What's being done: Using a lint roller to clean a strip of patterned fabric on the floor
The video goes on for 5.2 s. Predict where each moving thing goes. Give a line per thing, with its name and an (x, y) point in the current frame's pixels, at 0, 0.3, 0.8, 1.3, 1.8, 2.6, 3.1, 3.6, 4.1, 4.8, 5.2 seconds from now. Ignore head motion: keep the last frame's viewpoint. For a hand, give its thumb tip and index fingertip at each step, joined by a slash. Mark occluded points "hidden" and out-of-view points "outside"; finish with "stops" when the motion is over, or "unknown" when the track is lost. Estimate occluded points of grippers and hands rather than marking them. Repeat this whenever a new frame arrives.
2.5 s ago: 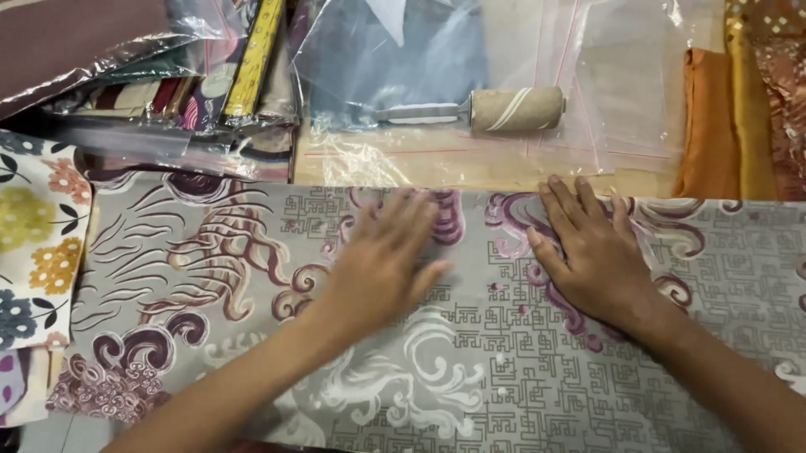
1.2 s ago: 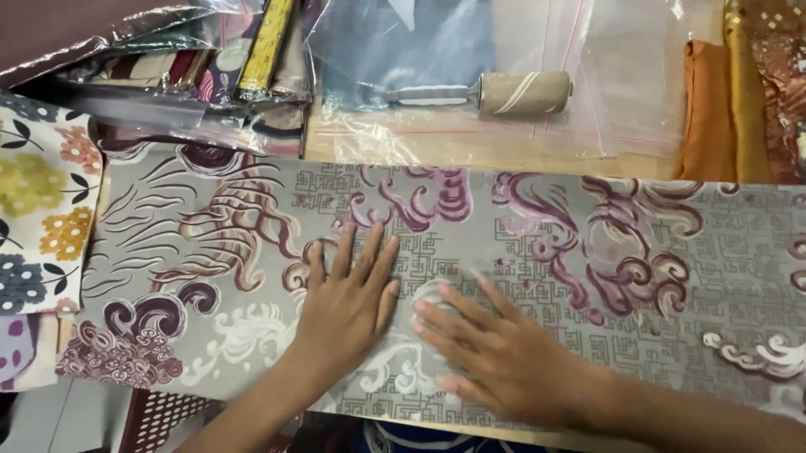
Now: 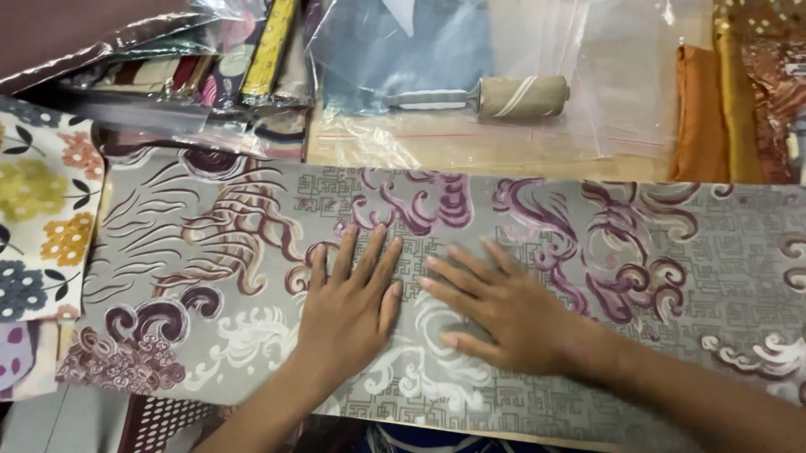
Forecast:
left hand: (398, 288)/(394, 237) (402, 289)/(398, 238) (203, 290)/(146, 254) (160, 327)/(111, 287) (332, 318)/(297, 255) (345, 235)/(325, 187) (318, 227)/(290, 179) (318, 225)/(292, 177) (318, 225)/(291, 176) (480, 253)/(482, 196) (439, 242)/(433, 189)
right hand: (449, 335)/(426, 278) (473, 277)/(465, 216) (470, 274)/(461, 214) (469, 273)/(464, 214) (472, 275)/(463, 214) (469, 279)/(463, 219) (496, 246)/(501, 182) (516, 226)/(535, 169) (511, 228)/(505, 184) (513, 222)/(520, 181) (512, 223)/(521, 180)

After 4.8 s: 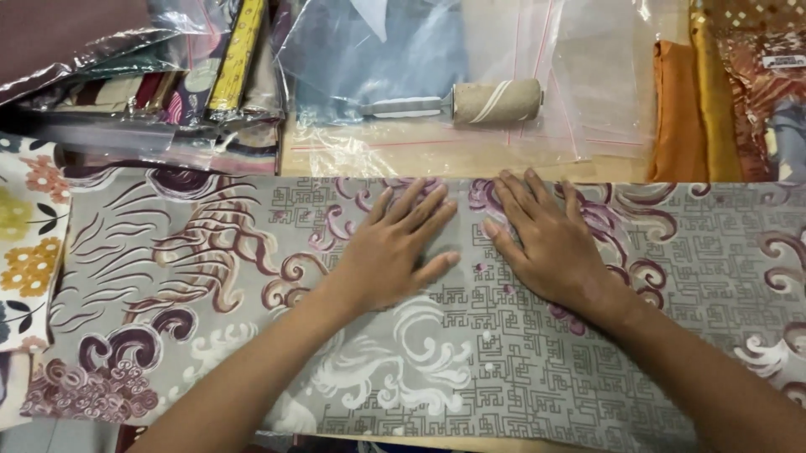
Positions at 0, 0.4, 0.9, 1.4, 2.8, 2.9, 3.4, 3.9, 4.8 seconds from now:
left hand: (456, 260)/(456, 203) (414, 251)/(408, 197) (226, 234)/(201, 194) (299, 311)/(245, 242) (358, 344)/(339, 282) (358, 344)/(339, 282) (442, 272)/(439, 223) (468, 245)/(471, 193) (572, 224)/(577, 175)
right hand: (489, 227)/(495, 186) (488, 229)/(496, 185) (485, 231)/(494, 188) (491, 236)/(499, 185) (477, 250)/(470, 196) (485, 241)/(480, 186) (488, 232)/(498, 179) (490, 234)/(501, 175) unknown

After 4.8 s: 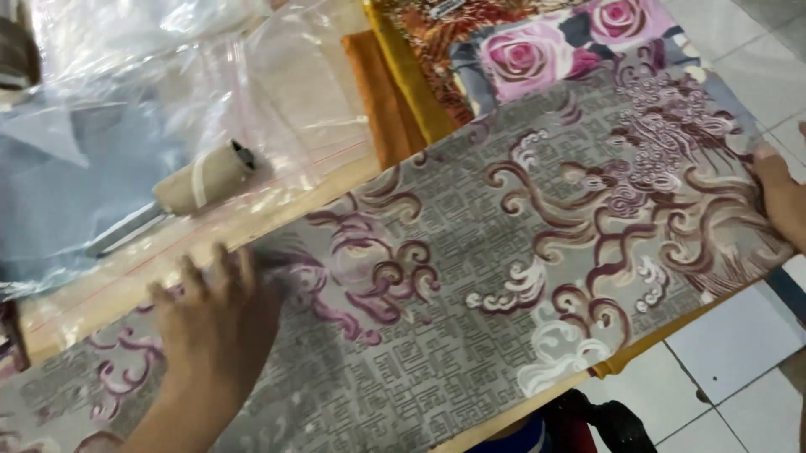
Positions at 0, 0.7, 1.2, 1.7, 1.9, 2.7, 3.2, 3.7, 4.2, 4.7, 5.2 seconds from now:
grey patterned fabric strip: (409, 302) (452, 265) (457, 254) (441, 250) (442, 245) (437, 248) (436, 250) (425, 252) (410, 258) stops
left hand: (277, 288)/(245, 249) (538, 67)/(529, 34) (558, 50)/(560, 32) (563, 28)/(562, 25) (560, 38)/(572, 28) (548, 57)/(561, 57) (563, 25)/(560, 35) (512, 35)/(520, 16) (528, 33)/(531, 21) (511, 5)/outside (523, 22)/(518, 21)

